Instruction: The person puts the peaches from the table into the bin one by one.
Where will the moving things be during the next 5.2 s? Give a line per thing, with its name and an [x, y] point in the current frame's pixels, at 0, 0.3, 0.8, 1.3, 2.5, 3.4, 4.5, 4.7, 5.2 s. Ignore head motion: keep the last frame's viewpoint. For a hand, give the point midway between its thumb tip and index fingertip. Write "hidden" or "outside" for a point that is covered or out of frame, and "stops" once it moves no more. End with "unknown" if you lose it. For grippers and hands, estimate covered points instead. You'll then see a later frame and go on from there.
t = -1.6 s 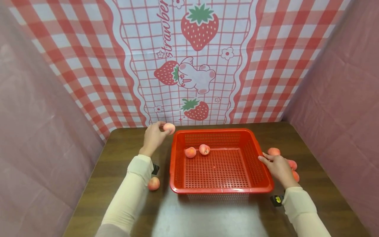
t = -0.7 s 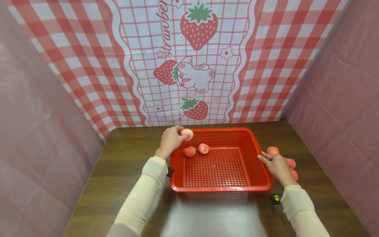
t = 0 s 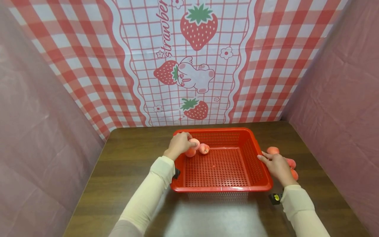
pale pink peach: [194, 144] [195, 152] [193, 159] [191, 161] [188, 161] stops
left hand: [198, 142] [199, 149] [195, 156] [194, 158] [199, 151] [189, 145] [173, 148] [170, 149] [163, 157]

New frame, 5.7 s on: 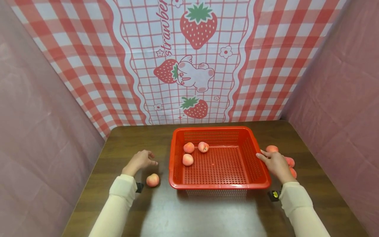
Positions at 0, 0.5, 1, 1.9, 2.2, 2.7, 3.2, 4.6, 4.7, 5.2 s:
yellow-topped peach: [153, 180] [153, 180] [154, 180] [156, 175] [156, 174] [156, 174] [157, 171] [178, 135] [182, 135] [194, 138]
left hand: [160, 161] [157, 171] [159, 177] [161, 173] [161, 172] [161, 172] [162, 169] [182, 134] [186, 134] [199, 137]

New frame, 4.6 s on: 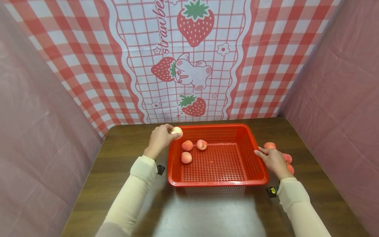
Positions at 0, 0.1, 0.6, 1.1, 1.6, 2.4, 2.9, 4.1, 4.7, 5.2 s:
yellow-topped peach: [176, 133] [181, 133] [193, 136] [201, 146] [201, 152] stops
left hand: [181, 132] [184, 132] [197, 135] [204, 147] [206, 153] [206, 157] [205, 158] [201, 150] [199, 143] [194, 138]

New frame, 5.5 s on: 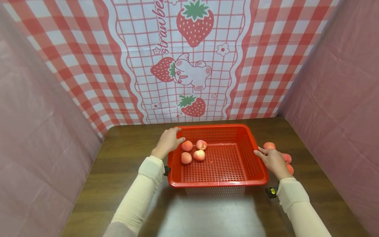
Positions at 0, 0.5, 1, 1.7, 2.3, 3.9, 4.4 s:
left hand: [187, 134] [177, 134] [175, 136] [176, 136] [177, 137] [169, 134] [172, 134]
right hand: [258, 149] [258, 149] [258, 149] [258, 148] [258, 149] [249, 149] [260, 144]

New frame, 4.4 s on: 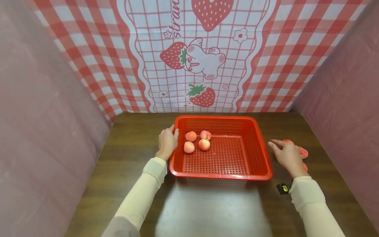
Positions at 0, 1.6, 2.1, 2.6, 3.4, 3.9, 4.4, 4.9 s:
right hand: [272, 141] [302, 162] unknown

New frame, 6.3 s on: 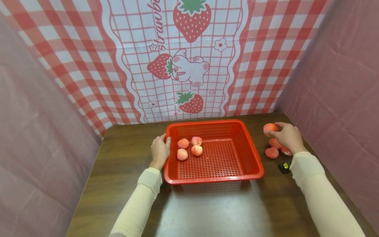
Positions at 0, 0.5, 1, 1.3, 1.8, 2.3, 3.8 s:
orange-red flat peach: [271, 130] [261, 125] [254, 123] [249, 121] [240, 121] [232, 123] [215, 135]
right hand: [273, 127] [263, 123] [256, 121] [251, 119] [242, 119] [234, 121] [217, 133]

